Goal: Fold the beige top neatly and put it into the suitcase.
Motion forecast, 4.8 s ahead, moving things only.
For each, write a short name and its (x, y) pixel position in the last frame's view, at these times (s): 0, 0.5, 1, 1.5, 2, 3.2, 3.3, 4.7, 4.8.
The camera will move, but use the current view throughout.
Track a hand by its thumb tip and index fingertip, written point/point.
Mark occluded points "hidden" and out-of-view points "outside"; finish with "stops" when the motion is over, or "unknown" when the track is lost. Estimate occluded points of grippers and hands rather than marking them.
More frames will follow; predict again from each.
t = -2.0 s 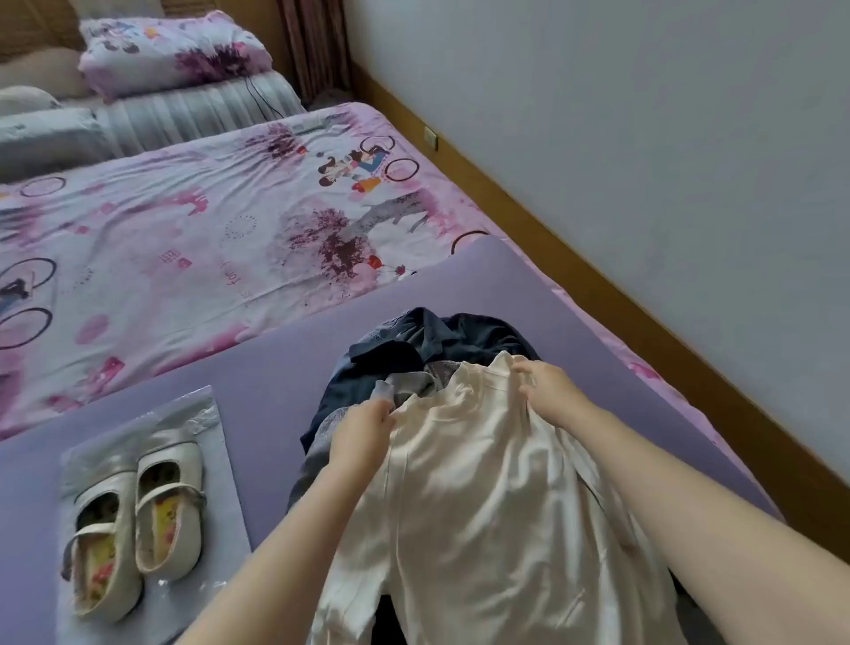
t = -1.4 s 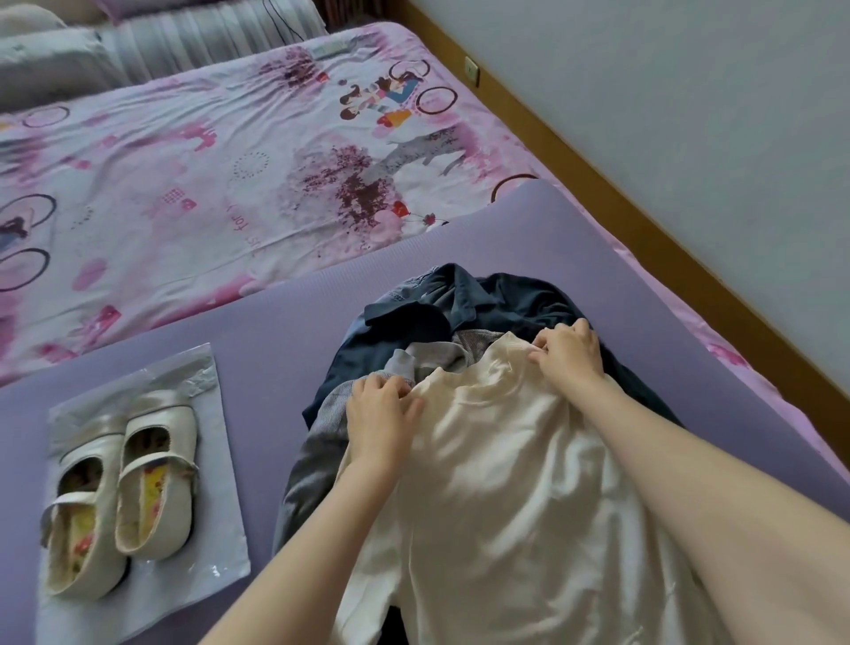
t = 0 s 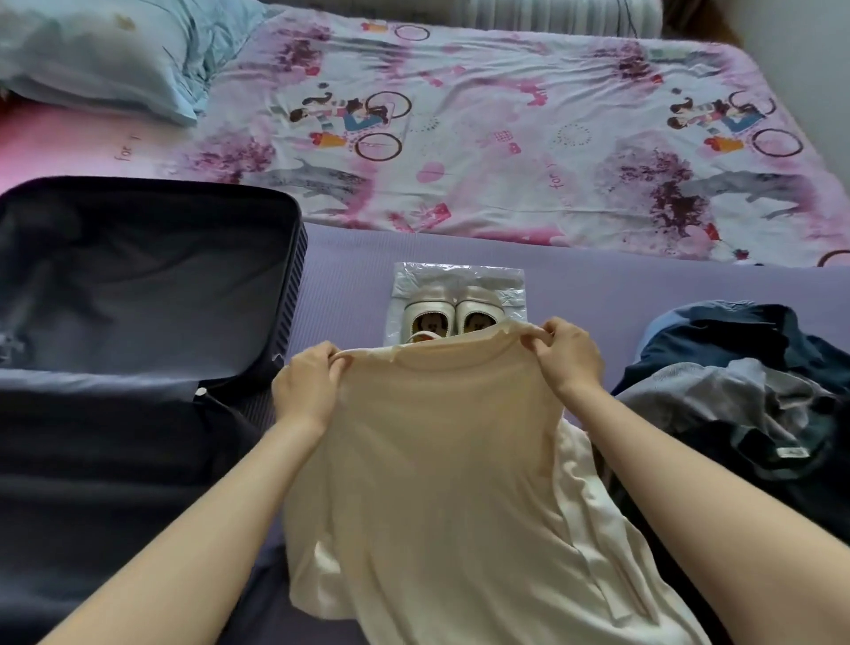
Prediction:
beige knit top: (458, 512) (472, 525) (486, 532) (482, 584) (463, 622) (458, 624) (455, 628) outside outside
left hand: (342, 351)/(335, 364) (371, 518)/(370, 494) (367, 611)/(356, 576) (336, 623)/(331, 614) outside outside outside outside outside
right hand: (531, 328)/(540, 337) (473, 524)/(473, 506) outside/(416, 627) outside outside outside outside outside outside

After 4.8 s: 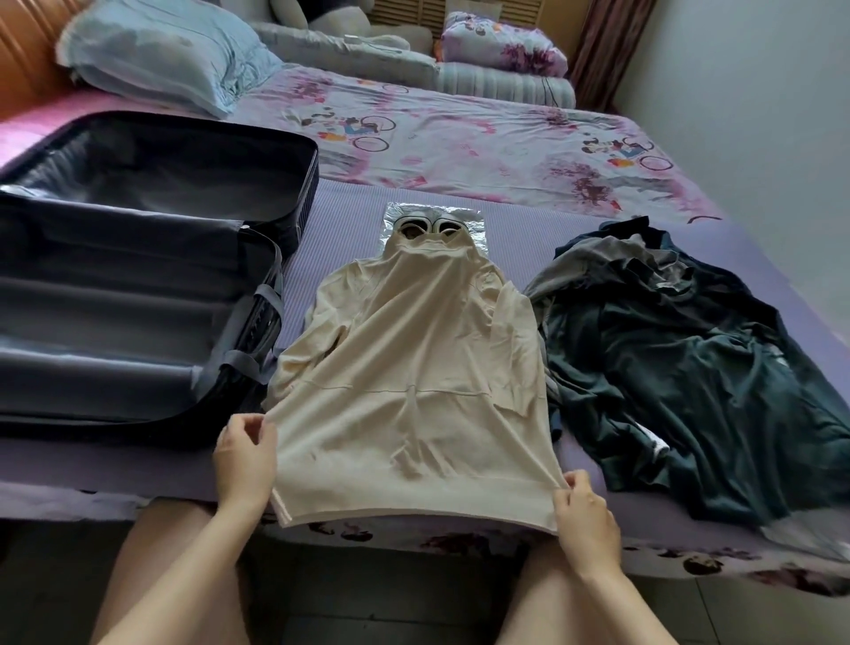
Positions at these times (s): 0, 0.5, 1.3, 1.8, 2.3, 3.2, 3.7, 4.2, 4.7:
left hand: (267, 419)/(263, 419) (314, 429)/(293, 412) (343, 342)/(331, 333) (311, 332)/(324, 312) (344, 321)/(352, 308) (349, 340)/(331, 329) (445, 364)/(430, 359) (464, 368)/(445, 371) (474, 376)/(454, 379)
right hand: (568, 488)/(566, 487) (556, 448)/(564, 443) (494, 352)/(515, 326) (533, 360)/(527, 339) (391, 285)/(382, 276) (350, 274)/(340, 251) (513, 379)/(527, 362) (529, 352)/(542, 344) (670, 311)/(662, 301)

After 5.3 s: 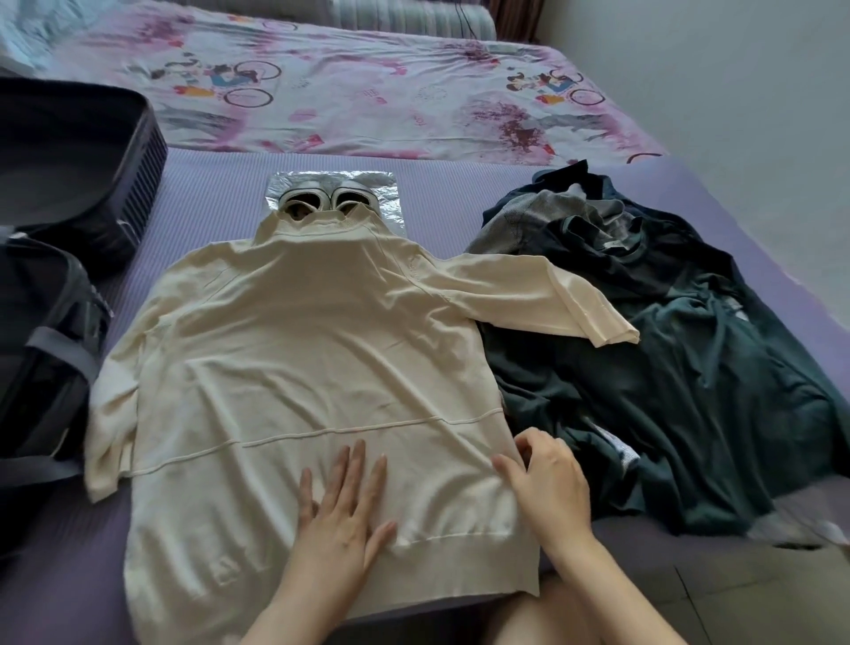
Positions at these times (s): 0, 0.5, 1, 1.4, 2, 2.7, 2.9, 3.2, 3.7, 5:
beige knit top: (319, 392) (323, 412) (326, 419) (314, 426) (300, 440) (296, 427) (288, 421) (330, 413) (336, 406) (324, 396)
left hand: (386, 503)/(373, 455) (250, 578)/(231, 531) (167, 623)/(149, 635) outside/(102, 642) (70, 623)/(70, 596) (80, 559)/(85, 513) (112, 508)/(124, 464) (175, 408)/(188, 373) (211, 351)/(212, 342) (206, 321)/(209, 296)
right hand: (493, 450)/(514, 450) (422, 624)/(421, 551) (370, 630)/(359, 591) (354, 638)/(354, 639) (261, 586)/(255, 568) (107, 425)/(113, 426) (259, 306)/(248, 311) (347, 333)/(373, 311) (337, 305)/(334, 306) (232, 241)/(236, 242)

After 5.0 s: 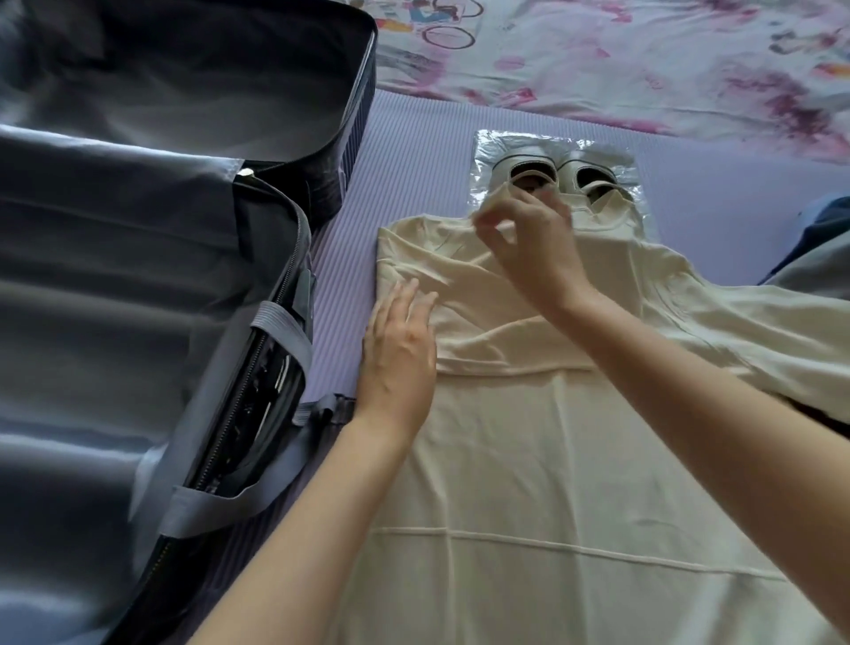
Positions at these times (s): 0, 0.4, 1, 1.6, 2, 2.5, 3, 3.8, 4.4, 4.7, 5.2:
beige knit top: (564, 459) (564, 453) (548, 456) (540, 463) (578, 473) (537, 456) (593, 482) (546, 465) (553, 460) (551, 466) (557, 475)
left hand: (424, 318)/(429, 284) (442, 273)/(450, 253) (465, 270)/(451, 228) (473, 309)/(437, 261) (646, 332)/(631, 296) (752, 402)/(740, 394) (732, 380)/(758, 401) (510, 307)/(512, 305) (516, 318)/(512, 278) (536, 348)/(521, 296) (411, 453)/(408, 398)
right hand: (476, 217)/(474, 219) (595, 314)/(610, 327) (599, 282)/(611, 277) (580, 365)/(581, 321) (792, 404)/(795, 370) outside outside (658, 301)/(636, 278) (628, 334)/(643, 290) (672, 357)/(683, 315) (547, 351)/(542, 330)

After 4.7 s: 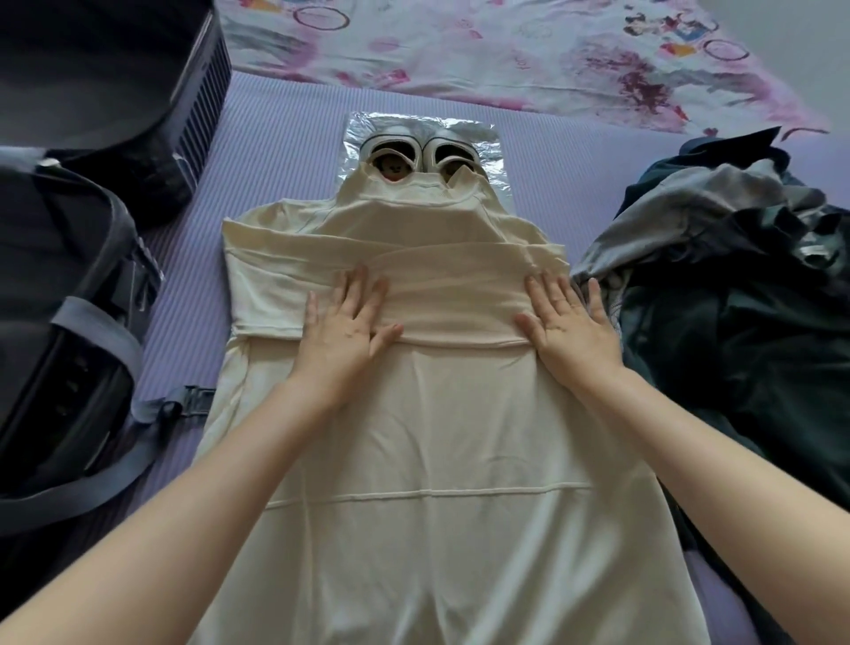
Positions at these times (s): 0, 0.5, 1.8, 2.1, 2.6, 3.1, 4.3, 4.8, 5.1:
beige knit top: (425, 426) (411, 431) (464, 438) (475, 446) (489, 477) (488, 478) (458, 411) (474, 427) (479, 429)
left hand: (397, 318)/(382, 270) (269, 432)/(262, 380) (445, 506)/(431, 472) outside/(360, 614) outside outside/(329, 636) (346, 306)/(322, 291) (459, 298)/(455, 287) (581, 300)/(549, 289)
right hand: (523, 312)/(533, 274) (392, 317)/(394, 299) (455, 294)/(460, 297) (388, 449)/(437, 411) (489, 631)/(509, 556) outside/(517, 606) (353, 160)/(377, 148) (607, 391)/(622, 386) (622, 457)/(640, 473)

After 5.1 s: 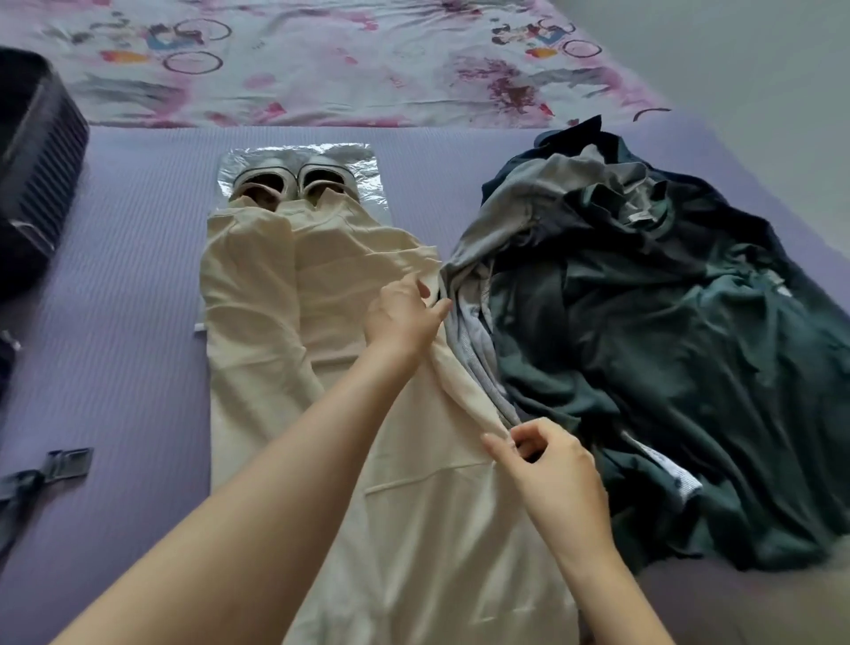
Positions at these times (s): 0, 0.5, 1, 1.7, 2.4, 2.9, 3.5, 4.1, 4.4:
beige knit top: (365, 432) (360, 434) (355, 438) (351, 437) (313, 448) (318, 433) (307, 444) (315, 455) (316, 442)
left hand: (447, 295)/(422, 290) (431, 304)/(406, 290) (427, 304)/(417, 304) (408, 286)/(396, 283) (264, 304)/(244, 295) (252, 299)/(250, 299) (244, 353)/(236, 352) (275, 382)/(269, 379) (261, 342)/(251, 342)
right hand: (487, 430)/(508, 442) (479, 489)/(500, 489) (469, 509)/(488, 512) (441, 544)/(458, 521) (346, 417)/(342, 417) (318, 232)/(332, 237) (352, 362)/(347, 359) (384, 467)/(403, 483) (337, 360)/(373, 358)

